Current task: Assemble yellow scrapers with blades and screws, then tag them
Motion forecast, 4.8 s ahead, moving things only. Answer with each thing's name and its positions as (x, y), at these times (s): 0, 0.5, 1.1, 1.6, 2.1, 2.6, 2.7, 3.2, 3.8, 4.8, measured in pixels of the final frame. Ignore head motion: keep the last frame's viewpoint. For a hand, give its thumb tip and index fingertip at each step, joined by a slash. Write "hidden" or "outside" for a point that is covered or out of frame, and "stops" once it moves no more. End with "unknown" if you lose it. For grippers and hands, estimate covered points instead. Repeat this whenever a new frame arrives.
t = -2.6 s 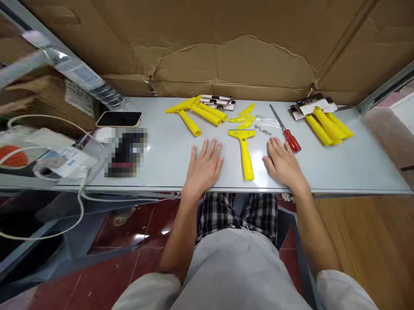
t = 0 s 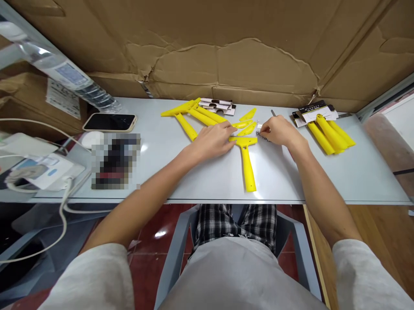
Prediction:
yellow scraper with blade: (246, 158) (246, 160) (247, 161) (247, 161) (247, 162) (249, 161) (249, 161) (250, 161) (246, 159) (244, 150)
left hand: (232, 140)/(235, 130) (233, 145)/(238, 136) (231, 144)/(240, 141) (231, 144)/(239, 142) (231, 145)/(238, 140) (231, 145)/(238, 141) (231, 145)/(238, 141) (231, 146)/(237, 142) (232, 140)/(235, 133) (243, 161)/(251, 149)
right hand: (261, 133)/(262, 134) (263, 134)/(263, 135) (253, 141)/(252, 143) (258, 141)/(251, 142) (259, 141)/(250, 142) (259, 141)/(249, 142) (259, 140)/(248, 141) (260, 137)/(250, 137) (275, 127)/(269, 125) (268, 131)/(264, 129)

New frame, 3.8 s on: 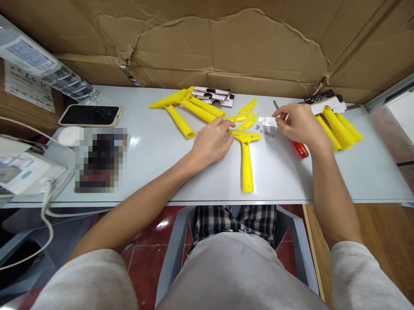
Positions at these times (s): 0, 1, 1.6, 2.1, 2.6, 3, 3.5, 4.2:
yellow scraper with blade: (246, 156) (244, 147) (236, 149) (237, 144) (235, 145) (235, 145) (240, 149) (240, 150)
small metal screw: hidden hidden hidden hidden (263, 133) (263, 133) (259, 126) (252, 130)
left hand: (231, 136)/(234, 128) (243, 158)/(251, 145) (242, 145)/(254, 129) (244, 140)/(245, 125) (240, 139)/(238, 126) (240, 139)/(238, 127) (244, 143)/(245, 131) (247, 145)/(246, 135)
right hand: (278, 121)/(272, 118) (270, 125)/(266, 123) (273, 128)/(265, 125) (273, 132)/(267, 131) (272, 131)/(268, 136) (270, 131)/(266, 135) (262, 124)/(261, 129) (253, 129)/(255, 135)

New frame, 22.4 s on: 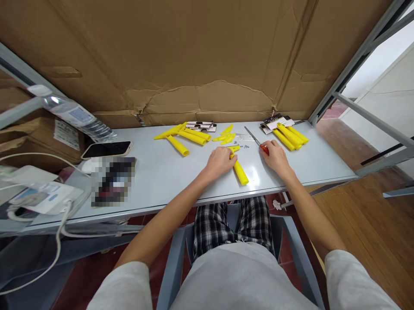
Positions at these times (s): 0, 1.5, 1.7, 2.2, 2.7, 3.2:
left hand: (234, 155)/(232, 161) (222, 175)/(218, 162) (222, 175)/(218, 162) (219, 173)/(218, 162) (220, 173)/(217, 162) (201, 137)/(201, 134)
right hand: (263, 150)/(262, 146) (239, 167)/(242, 154) stops

